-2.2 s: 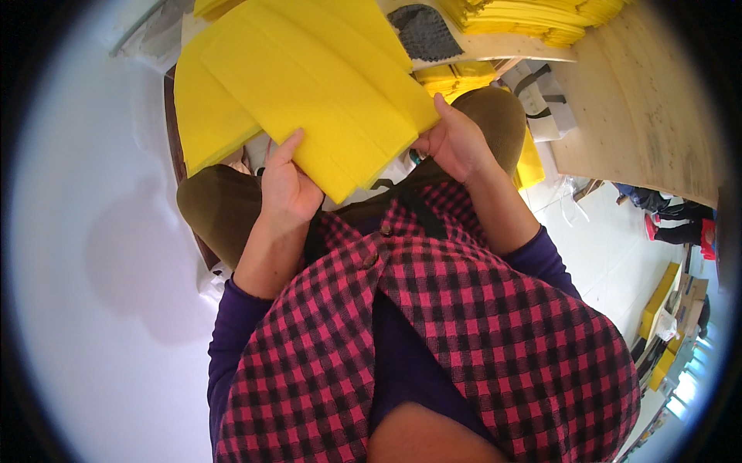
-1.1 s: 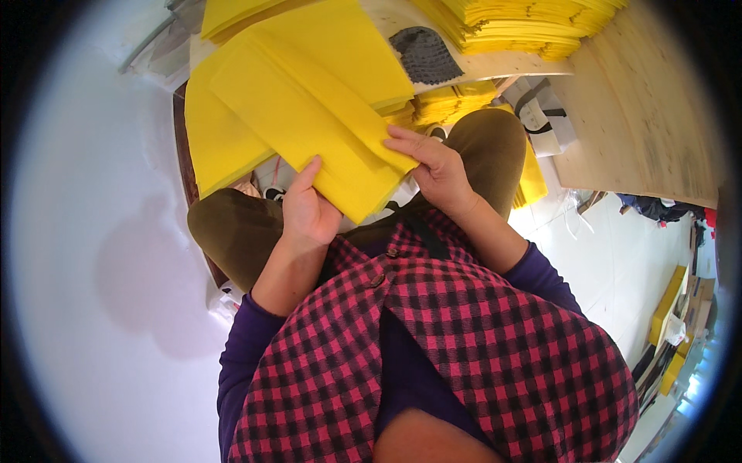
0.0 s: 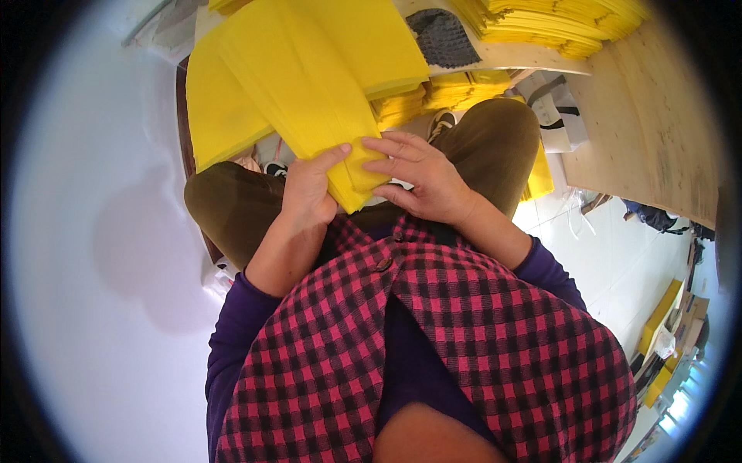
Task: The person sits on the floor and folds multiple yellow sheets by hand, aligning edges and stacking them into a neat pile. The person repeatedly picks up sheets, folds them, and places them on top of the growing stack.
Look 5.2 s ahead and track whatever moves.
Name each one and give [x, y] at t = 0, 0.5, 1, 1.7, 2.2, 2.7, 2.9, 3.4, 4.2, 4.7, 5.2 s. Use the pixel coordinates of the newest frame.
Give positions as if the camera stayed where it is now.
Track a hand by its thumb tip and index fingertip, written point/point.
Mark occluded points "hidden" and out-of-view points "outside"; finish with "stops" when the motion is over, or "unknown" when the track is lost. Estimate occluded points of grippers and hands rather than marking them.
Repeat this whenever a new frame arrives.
yellow fabric sheet: hidden hidden hidden hidden hidden hidden hidden hidden hidden [388, 89] [374, 75]
right hand: [386, 184]/[369, 164] [390, 131]/[395, 119] [406, 103]/[409, 105] [381, 134]/[385, 142] [446, 46]/[457, 50] [446, 45]/[447, 47] [401, 105]/[408, 105] [381, 131]/[391, 140] [368, 152]/[384, 129] [411, 118]/[417, 106] [379, 96]/[376, 87]

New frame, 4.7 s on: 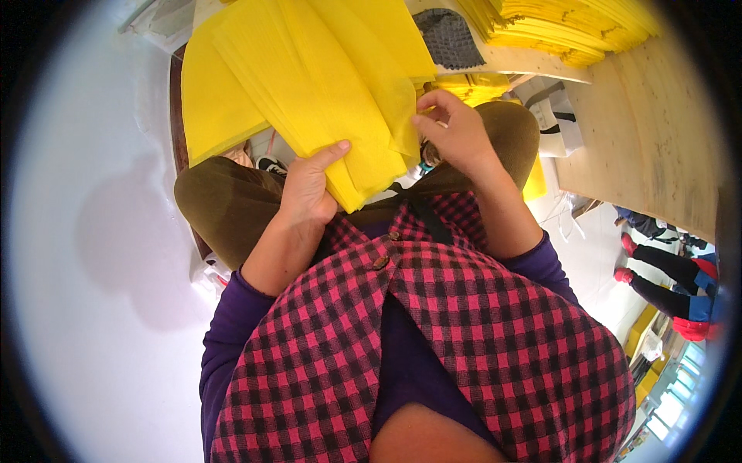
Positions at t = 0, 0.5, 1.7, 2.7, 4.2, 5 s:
bundle of folded yellow sheets: [311, 98] [305, 92] [299, 92] [300, 59] [295, 78] [299, 74]
yellow fabric sheet: [392, 87] [379, 72] [366, 48] [242, 77] hidden hidden
left hand: [346, 143]/[343, 125] [347, 144]/[344, 125] [323, 137]/[336, 127] [257, 113]/[268, 105] [260, 32]/[239, 20] [248, 30]/[235, 15]
right hand: [414, 118]/[420, 106] [384, 94]/[381, 85] [332, 52]/[336, 69] [311, 19]/[318, 22] unknown

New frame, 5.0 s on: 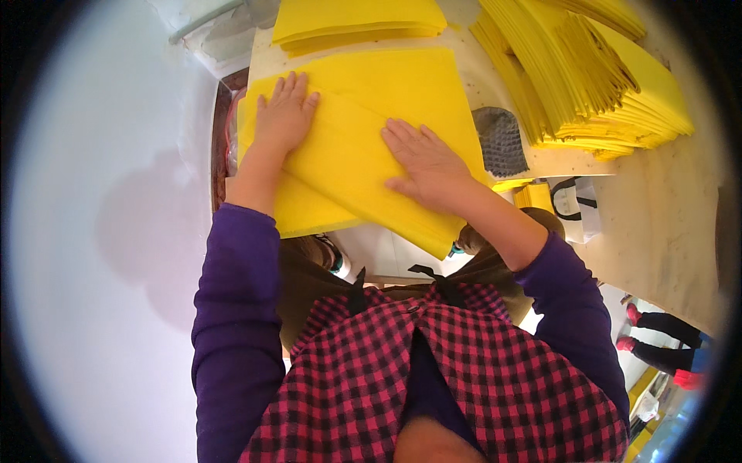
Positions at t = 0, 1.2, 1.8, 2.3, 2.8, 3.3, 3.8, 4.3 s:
bundle of folded yellow sheets: [362, 160] [366, 126] [378, 97] [475, 2] outside [488, 90] [600, 215] [605, 248]
yellow fabric sheet: hidden [310, 149] [344, 146] [383, 118] [375, 143] stops
left hand: [315, 96]/[301, 74] [250, 127]/[243, 110] [341, 131]/[303, 100] [334, 141]/[301, 110] outside [452, 53]/[451, 6] [576, 132]/[559, 68] [596, 188]/[593, 166]
right hand: [389, 177]/[388, 130] [383, 74]/[377, 76] [398, 41]/[392, 41] outside outside [571, 87]/[529, 59] [602, 271]/[598, 247] [625, 283]/[623, 265]

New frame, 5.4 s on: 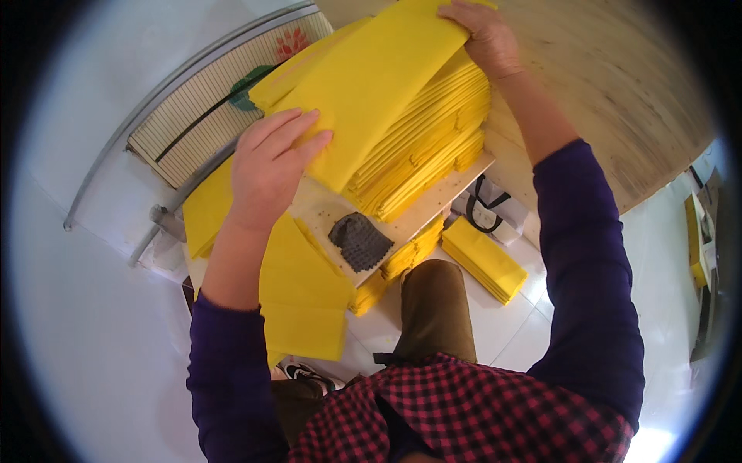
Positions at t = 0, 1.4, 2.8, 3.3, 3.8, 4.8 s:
bundle of folded yellow sheets: [371, 81] [387, 92] hidden [380, 111] stops
yellow fabric sheet: [290, 284] [290, 284] [290, 284] [290, 284] [287, 291] [287, 308]
left hand: [303, 152]/[322, 135] [313, 145]/[320, 134] [190, 236]/[190, 216] [212, 368]/[206, 357] [232, 334]/[225, 316] [246, 361]/[249, 359]
right hand: [457, 27]/[443, 10] [472, 64]/[456, 53] [425, 265]/[418, 256] [348, 329]/[353, 329] [347, 338]/[348, 333] [347, 311]/[339, 326]

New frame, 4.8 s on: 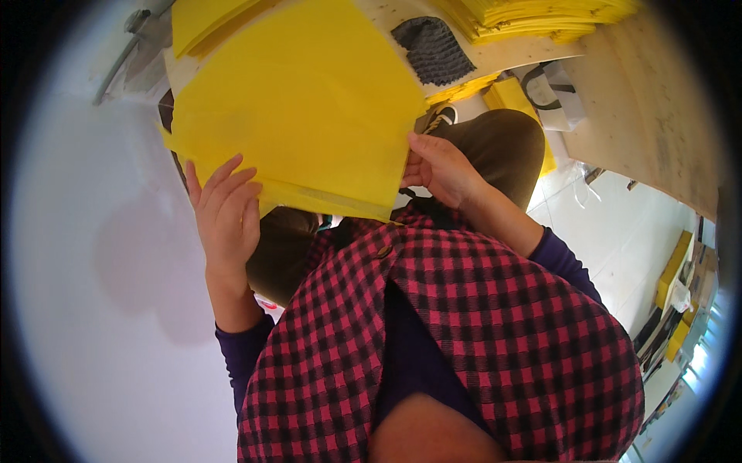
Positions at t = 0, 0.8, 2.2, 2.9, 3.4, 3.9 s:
yellow fabric sheet: [301, 116] [292, 130] [266, 105] [283, 45] [222, 2] [261, 85]
left hand: [250, 190]/[256, 186] [255, 213]/[264, 202] [221, 135]/[219, 131] [143, 125]/[136, 113] [69, 116]/[63, 101] [252, 172]/[251, 157]
right hand: [411, 130]/[388, 146] [397, 149]/[401, 127] [324, 210]/[283, 116] outside unknown

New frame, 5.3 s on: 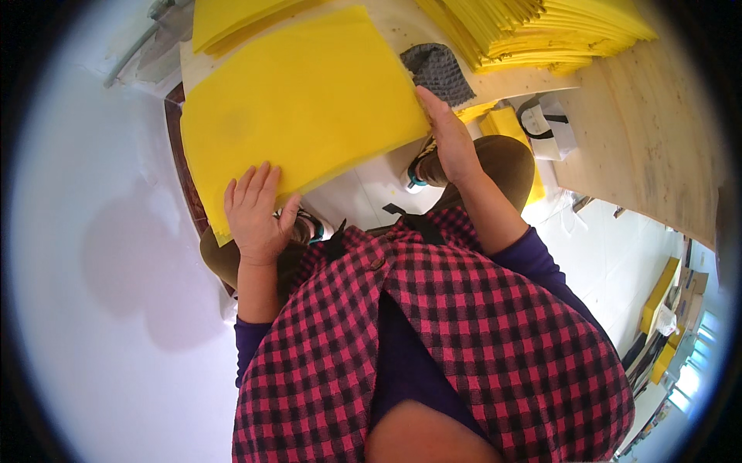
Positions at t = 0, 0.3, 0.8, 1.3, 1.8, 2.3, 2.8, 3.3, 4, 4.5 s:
yellow fabric sheet: [301, 113] [302, 110] [295, 107] [285, 119] [283, 119] [279, 120] [259, 130] [250, 131] [255, 131] [260, 128]
left hand: [292, 193]/[275, 168] [304, 191]/[283, 160] [311, 191]/[290, 157] [186, 219]/[187, 199] [201, 207]/[201, 192] [221, 229]/[226, 225] [217, 231]/[218, 226] [214, 232]/[214, 227] [206, 233]/[219, 213] [216, 227]/[222, 211]
right hand: [442, 102]/[420, 92] [443, 105]/[423, 94] [423, 128]/[420, 99] [431, 79]/[424, 73] [418, 97]/[421, 75] [275, 196]/[255, 177] [246, 218]/[229, 201] [235, 187]/[238, 180] [227, 219]/[225, 214] [243, 242]/[234, 231]

